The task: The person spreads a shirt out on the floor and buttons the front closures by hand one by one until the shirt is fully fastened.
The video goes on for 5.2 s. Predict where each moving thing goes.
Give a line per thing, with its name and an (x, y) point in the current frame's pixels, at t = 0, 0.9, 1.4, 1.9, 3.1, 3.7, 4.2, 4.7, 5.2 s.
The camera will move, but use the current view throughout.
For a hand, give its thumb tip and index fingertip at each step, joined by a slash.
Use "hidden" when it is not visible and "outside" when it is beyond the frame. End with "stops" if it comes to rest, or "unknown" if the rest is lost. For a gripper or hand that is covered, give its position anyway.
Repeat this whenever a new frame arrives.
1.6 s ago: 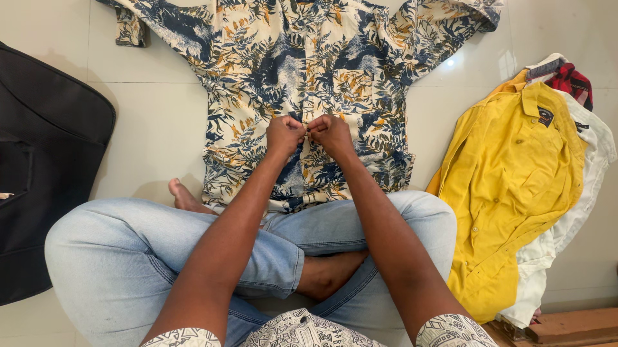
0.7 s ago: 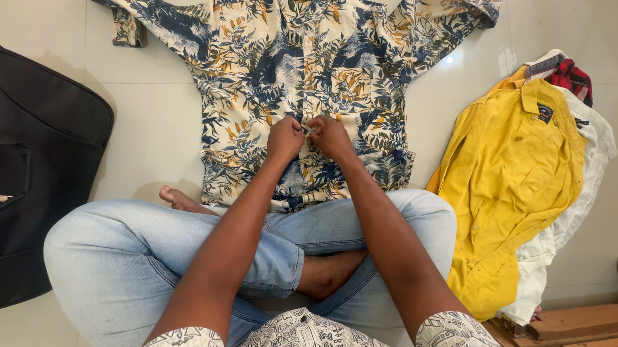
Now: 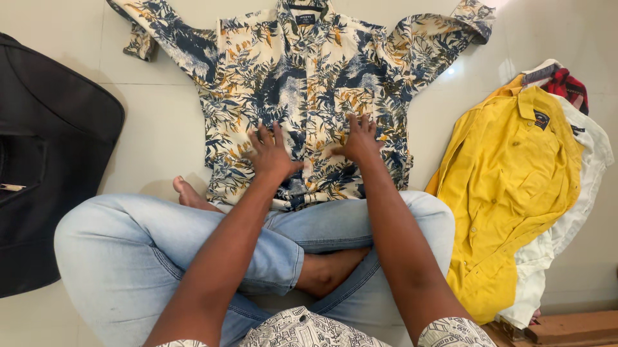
left hand: (308, 165)/(274, 121) (304, 137)/(291, 112) (298, 130)/(299, 125) (301, 135)/(302, 131) (308, 129)/(304, 128) (307, 130)/(299, 122) (307, 129)/(306, 126) stops
right hand: (330, 151)/(351, 113) (322, 125)/(328, 113) (308, 128)/(312, 128) (315, 130)/(317, 122) (315, 126)/(314, 130) (312, 129)/(311, 130) (316, 130)/(319, 119) (320, 129)/(324, 119) (316, 135)/(318, 125)

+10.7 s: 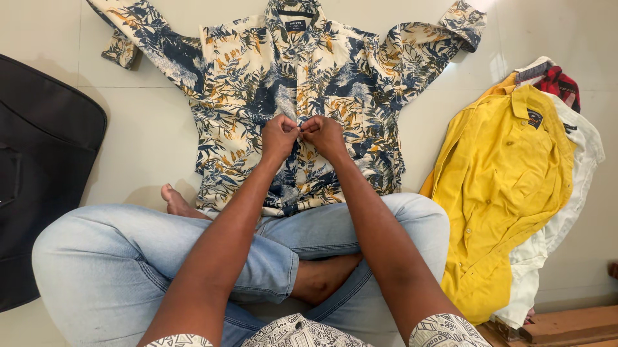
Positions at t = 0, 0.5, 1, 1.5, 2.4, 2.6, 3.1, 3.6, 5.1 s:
leaf-print shirt: (299, 110) (297, 109) (294, 110) (300, 125) (301, 128) (302, 128) (295, 124) (295, 124) (301, 127)
left hand: (298, 129)/(294, 128) (298, 130)/(294, 128) (301, 133)/(272, 105) (301, 166)/(262, 125) (311, 165)/(276, 118) (312, 165)/(279, 121) (260, 107)/(262, 111) (272, 108)/(273, 109) (293, 140)/(296, 139)
right hand: (303, 135)/(304, 129) (304, 136)/(305, 129) (331, 111)/(341, 104) (326, 149)/(367, 118) (334, 116)/(358, 97) (336, 112)/(357, 99) (315, 124)/(318, 123) (308, 118)/(310, 117) (312, 134)/(314, 131)

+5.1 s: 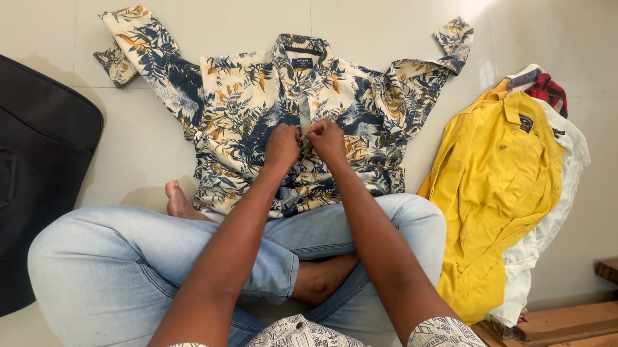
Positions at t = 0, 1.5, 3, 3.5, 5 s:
left hand: (293, 141)/(295, 140) (300, 133)/(289, 129) (295, 136)/(296, 132) stops
right hand: (311, 135)/(313, 132) (301, 133)/(300, 137) (304, 138)/(305, 133) (305, 136)/(304, 131) (305, 129)/(309, 124)

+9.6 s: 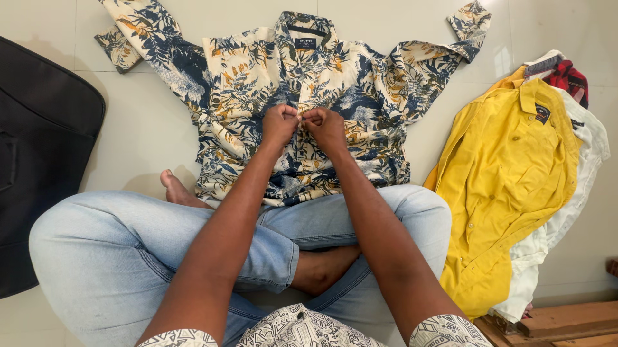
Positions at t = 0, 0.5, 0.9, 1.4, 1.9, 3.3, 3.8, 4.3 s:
leaf-print shirt: (302, 114) (303, 116) (305, 118) (306, 124) (309, 129) (305, 129) stops
left hand: (300, 117)/(297, 115) (299, 123)/(296, 119) (301, 129)/(292, 122) (309, 144)/(268, 101) (306, 137)/(277, 104) (298, 110)/(293, 109) (301, 121)/(295, 120) (302, 124)/(299, 122)
right hand: (305, 123)/(306, 117) (304, 128)/(305, 123) (313, 125)/(327, 116) (324, 129)/(366, 96) (345, 101)/(381, 71) (317, 114)/(321, 116) (314, 117)/(309, 116) (311, 119)/(308, 120)

